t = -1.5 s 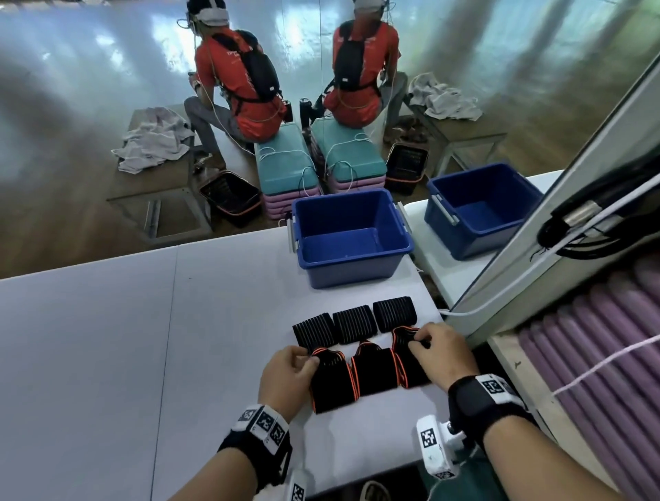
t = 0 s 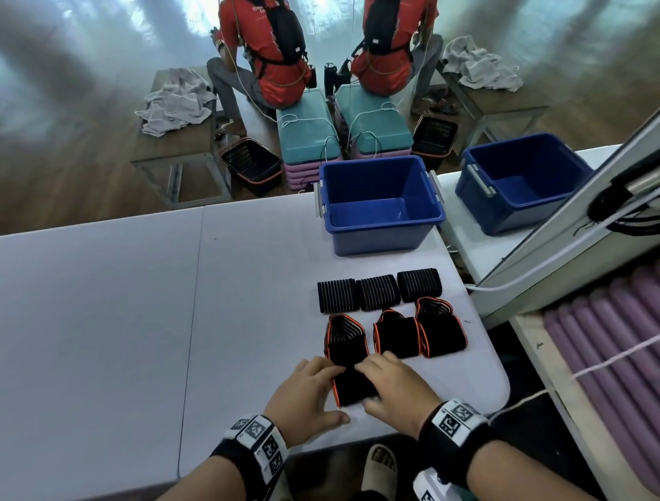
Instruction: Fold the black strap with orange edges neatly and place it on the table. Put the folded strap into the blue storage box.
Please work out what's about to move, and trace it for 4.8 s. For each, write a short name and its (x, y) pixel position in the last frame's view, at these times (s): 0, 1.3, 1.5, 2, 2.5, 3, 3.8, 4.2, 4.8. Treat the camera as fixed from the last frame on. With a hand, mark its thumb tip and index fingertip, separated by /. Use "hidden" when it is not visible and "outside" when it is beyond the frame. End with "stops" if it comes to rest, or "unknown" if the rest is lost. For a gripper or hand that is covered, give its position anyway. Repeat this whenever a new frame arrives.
blue storage box: (379, 205) (379, 205) (379, 205) (330, 205) (218, 294) (217, 359) (221, 359) stops
black strap with orange edges: (350, 367) (356, 340) (354, 340) (354, 340) (354, 340) (354, 340) (349, 344) (313, 310) (197, 393)
left hand: (350, 413)/(347, 367) (341, 319)/(326, 331) (326, 249)/(316, 256) (275, 225)/(280, 222) (131, 341)/(135, 342) (122, 426)/(124, 432) (142, 363)/(145, 367) (146, 362)/(147, 374) (148, 361)/(146, 378)
right hand: (364, 397)/(353, 365) (406, 324)/(410, 327) (428, 244)/(437, 239) (375, 212)/(379, 219) (292, 301)/(292, 302) (297, 381)/(294, 383) (355, 364)/(358, 343) (320, 337)/(327, 312) (204, 392)/(218, 381)

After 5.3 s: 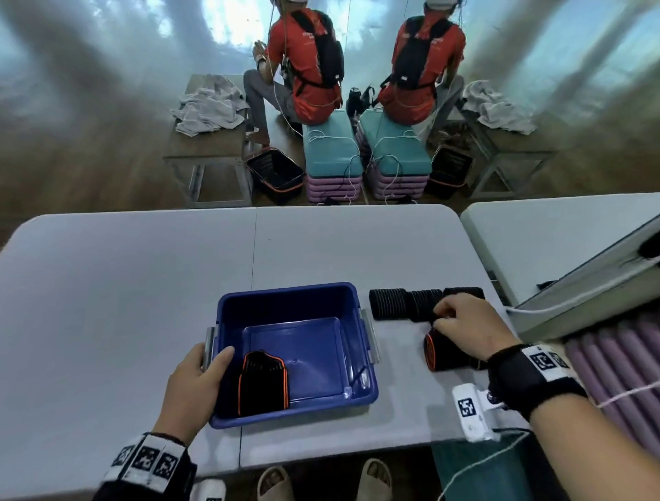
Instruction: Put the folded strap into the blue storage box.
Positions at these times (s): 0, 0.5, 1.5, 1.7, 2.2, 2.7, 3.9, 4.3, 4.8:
black strap with orange edges: (445, 351) (438, 352) (299, 356) (311, 359) (307, 380) stops
black strap with orange edges: (484, 336) (484, 336) (484, 336) (484, 336) (484, 336) (484, 336) (340, 342) (345, 374) (343, 372)
left hand: (227, 349)/(224, 362) (226, 348)/(228, 360) (226, 349)/(220, 367) (226, 347)/(216, 369) (228, 347)/(220, 367) (225, 346)/(202, 336) (341, 400)/(315, 385) (342, 398)/(311, 387) (342, 401)/(316, 382)
right hand: (438, 328)/(437, 320) (452, 369)/(457, 352) (303, 358)/(318, 342) (317, 358)/(329, 343) (322, 369)/(320, 363) (435, 319)/(433, 316) (337, 342)/(340, 322) (333, 353)/(334, 347) (328, 344)/(332, 343)

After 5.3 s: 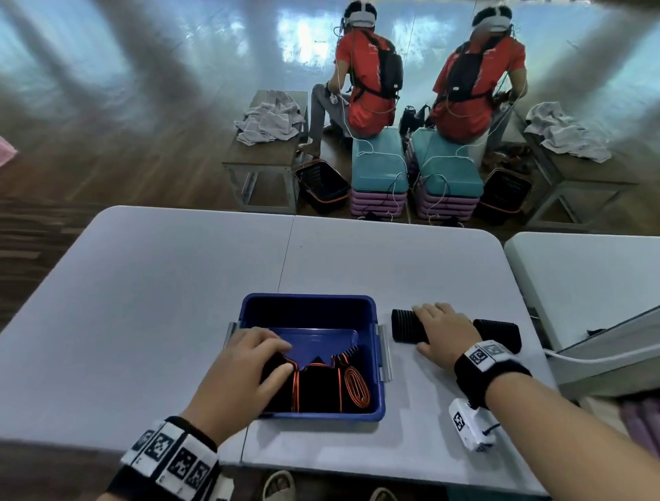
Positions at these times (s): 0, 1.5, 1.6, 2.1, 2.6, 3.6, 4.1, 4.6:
black strap with gray stripes: (409, 325) (280, 335) (278, 334) (287, 339) stops
black strap with gray stripes: (447, 332) (447, 332) (447, 332) (445, 332) (449, 324) (315, 337) (311, 337) (322, 337)
left hand: (292, 367)/(292, 350) (237, 345)/(238, 316) (237, 345)/(237, 316) (240, 348)/(240, 320) (238, 348)/(238, 321) (238, 346)/(236, 318) (240, 347)/(239, 319) (242, 348)/(241, 321)
right hand: (418, 342)/(416, 310) (285, 332)/(300, 343) (287, 333)/(299, 343) (437, 322)/(434, 315) (462, 327)/(449, 310) (327, 330)/(338, 331) (330, 334)/(339, 337) (417, 316)/(419, 308)

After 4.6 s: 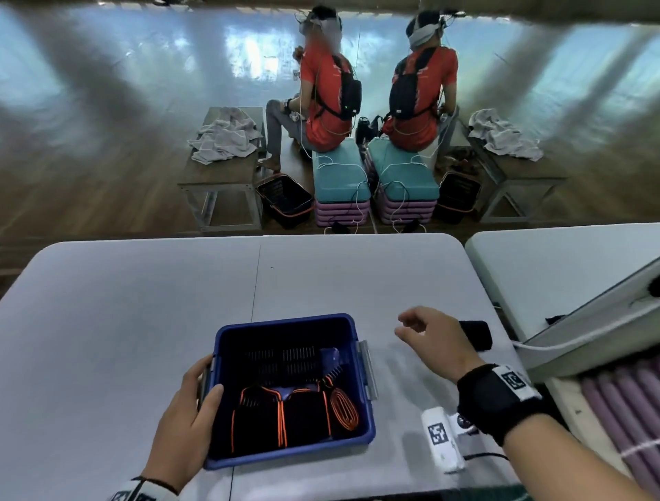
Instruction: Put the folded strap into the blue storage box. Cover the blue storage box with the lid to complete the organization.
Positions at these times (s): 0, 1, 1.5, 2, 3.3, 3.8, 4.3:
blue storage box: (290, 388) (289, 386) (289, 386) (289, 386) (301, 390) (326, 408) (339, 366)
black strap with gray stripes: (474, 335) (385, 315) (330, 365) (327, 368) (361, 382) (361, 382) hidden
left hand: (218, 388)/(214, 358) (254, 370)/(249, 339) (318, 374)/(318, 362) (320, 372)/(315, 369) (233, 399)/(226, 358) (255, 417)/(245, 372) unknown
right hand: (394, 329)/(395, 320) (392, 324)/(397, 311) (322, 342)/(335, 334) (333, 335)/(332, 338) (368, 373)/(365, 330) (393, 391)/(389, 348) unknown

